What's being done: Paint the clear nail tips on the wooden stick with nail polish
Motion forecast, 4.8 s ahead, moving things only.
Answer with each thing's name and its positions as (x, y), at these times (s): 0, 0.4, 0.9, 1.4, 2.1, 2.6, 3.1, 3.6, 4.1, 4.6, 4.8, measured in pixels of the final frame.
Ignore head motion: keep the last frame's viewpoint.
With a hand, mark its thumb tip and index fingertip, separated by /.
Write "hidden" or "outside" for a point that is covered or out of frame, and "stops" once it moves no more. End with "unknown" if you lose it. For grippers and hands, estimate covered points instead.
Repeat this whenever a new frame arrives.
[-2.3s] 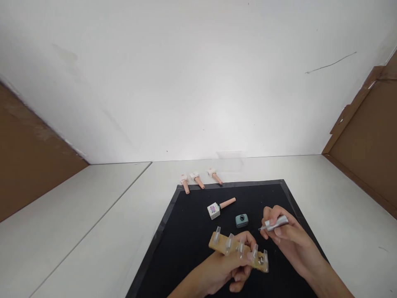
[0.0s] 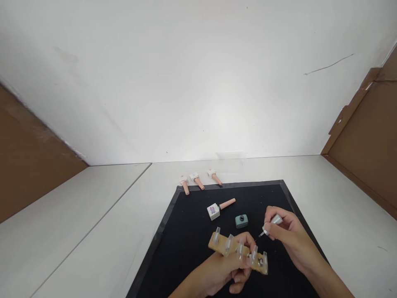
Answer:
wooden stick with clear nail tips: (238, 252) (242, 250) (243, 252) (241, 254) (245, 253) (238, 249) (237, 245) (236, 247) (240, 250) (246, 254) (247, 257)
silver nail polish brush cap: (271, 225) (269, 238) (269, 233) (274, 228) (269, 231) (273, 229) (266, 234) (268, 227) (271, 226) (266, 239) (266, 236)
left hand: (258, 263)/(251, 253) (262, 262)/(253, 251) (264, 265)/(254, 252) (262, 266)/(253, 256) (265, 266)/(255, 255) (258, 262)/(250, 250) (253, 260)/(247, 246) (255, 261)/(247, 249) (258, 268)/(252, 252) (269, 272)/(258, 256) (268, 274)/(259, 261)
right hand: (258, 225)/(269, 231) (261, 237)/(266, 249) (255, 229)/(265, 243) (260, 219)/(274, 236) (256, 224)/(268, 239) (264, 220)/(269, 237) (260, 230)/(259, 241) (258, 221)/(264, 234) (264, 217)/(266, 232) (258, 234)/(261, 247) (255, 230)/(261, 243)

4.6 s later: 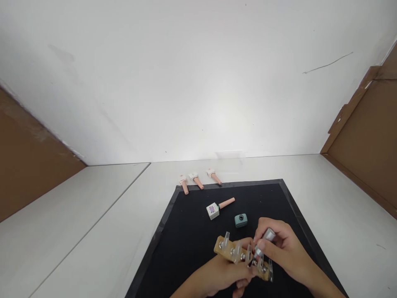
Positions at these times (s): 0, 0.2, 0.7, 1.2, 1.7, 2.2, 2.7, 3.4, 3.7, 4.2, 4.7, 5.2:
right hand: (254, 239)/(258, 252) (252, 234)/(257, 247) (252, 245)/(260, 256) (254, 232)/(262, 246) (254, 234)/(261, 248) (253, 236)/(261, 249) (252, 246)/(259, 256) (253, 232)/(260, 245) (257, 249)/(259, 260) (260, 243)/(259, 252) (255, 237)/(255, 246) (259, 240)/(258, 249)

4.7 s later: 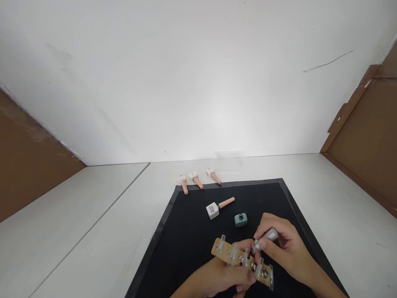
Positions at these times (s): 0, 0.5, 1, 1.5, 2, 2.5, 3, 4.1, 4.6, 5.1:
wooden stick with clear nail tips: (242, 261) (242, 263) (243, 268) (246, 267) stops
silver nail polish brush cap: (264, 240) (267, 243) (267, 229) (267, 248) (263, 262) (260, 253) (264, 245) (261, 255) (264, 241) (260, 247)
left hand: (264, 283)/(256, 265) (262, 282)/(257, 265) (266, 291)/(255, 274) (268, 287)/(258, 270) (280, 284)/(269, 271) (269, 284)/(262, 269) (270, 286)/(258, 269) (268, 284)/(260, 269) (263, 286)/(260, 269) (267, 282)/(260, 271)
right hand: (256, 237)/(256, 245) (259, 240)/(259, 249) (258, 227)/(258, 235) (262, 253)/(261, 259) (255, 279)/(255, 275) (252, 261)/(251, 262) (256, 250)/(256, 254) (251, 265)/(252, 264) (253, 240)/(258, 247) (248, 248)/(254, 256)

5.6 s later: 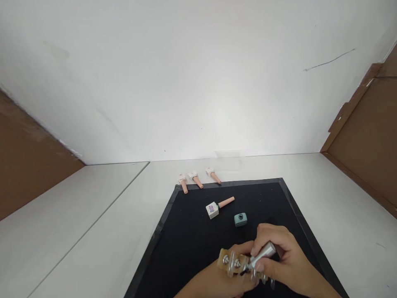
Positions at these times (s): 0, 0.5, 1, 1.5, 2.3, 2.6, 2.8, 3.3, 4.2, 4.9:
wooden stick with clear nail tips: (246, 267) (247, 269) (247, 266) (243, 265) (243, 263) (242, 264) (241, 265) (242, 259) (242, 266) (245, 263)
silver nail polish brush cap: (260, 257) (262, 245) (258, 254) (263, 244) (256, 247) (260, 240) (261, 237) (256, 254) (260, 238) (256, 249)
left hand: (267, 285)/(259, 270) (261, 287)/(257, 275) (265, 285)/(264, 267) (262, 286)/(256, 268) (259, 283)/(257, 271) (262, 288)/(255, 271) (261, 288)/(254, 270) (258, 279)/(252, 272) (256, 289)/(255, 271) (263, 281)/(255, 269)
right hand: (252, 265)/(252, 263) (250, 242)/(256, 252) (247, 258)/(251, 262) (252, 241)/(258, 250) (250, 251)/(248, 252) (252, 238)/(252, 245) (253, 233)/(255, 243) (251, 265)/(246, 259) (253, 235)/(256, 244) (248, 250)/(250, 256)

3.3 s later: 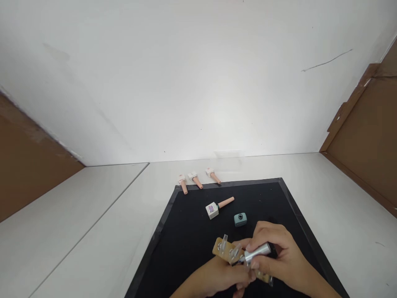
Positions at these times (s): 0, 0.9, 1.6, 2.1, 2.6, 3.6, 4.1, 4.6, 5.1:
wooden stick with clear nail tips: (242, 259) (241, 266) (245, 262) (243, 264) (242, 264) (232, 256) stops
silver nail polish brush cap: (255, 253) (259, 238) (255, 249) (259, 240) (262, 239) (268, 234) (267, 234) (264, 236) (263, 237)
left hand: (257, 278)/(252, 271) (255, 288)/(254, 271) (262, 280)/(254, 269) (262, 283)/(255, 268) (260, 284)/(254, 265) (253, 277)/(246, 259) (251, 265)/(247, 256) stops
right hand: (250, 264)/(245, 259) (252, 235)/(255, 244) (247, 250)/(249, 256) (252, 238)/(253, 246) (254, 234)/(258, 244) (267, 229)/(265, 236) (266, 231)/(262, 238) (263, 233)/(261, 240) (261, 232)/(259, 240)

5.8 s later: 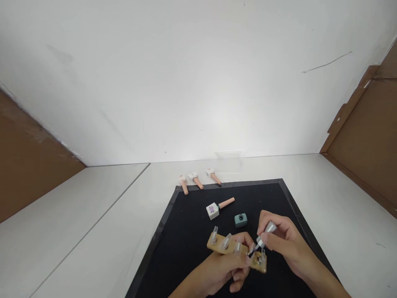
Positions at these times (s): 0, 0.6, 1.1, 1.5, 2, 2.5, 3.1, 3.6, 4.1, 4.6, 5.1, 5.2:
silver nail polish brush cap: (264, 236) (264, 236) (267, 231) (264, 230) (267, 232) (266, 233) (263, 236) (267, 228) (264, 234) (268, 228) (263, 235) (264, 234)
right hand: (257, 233)/(261, 245) (256, 234)/(262, 244) (269, 221)/(263, 235) (268, 220)/(267, 237) (264, 224)/(263, 232) (264, 229)/(261, 237) (257, 233)/(258, 244) (259, 225)/(262, 234) (257, 231)/(260, 242) (261, 222)/(264, 234) (255, 233)/(259, 242) (255, 231)/(260, 241)

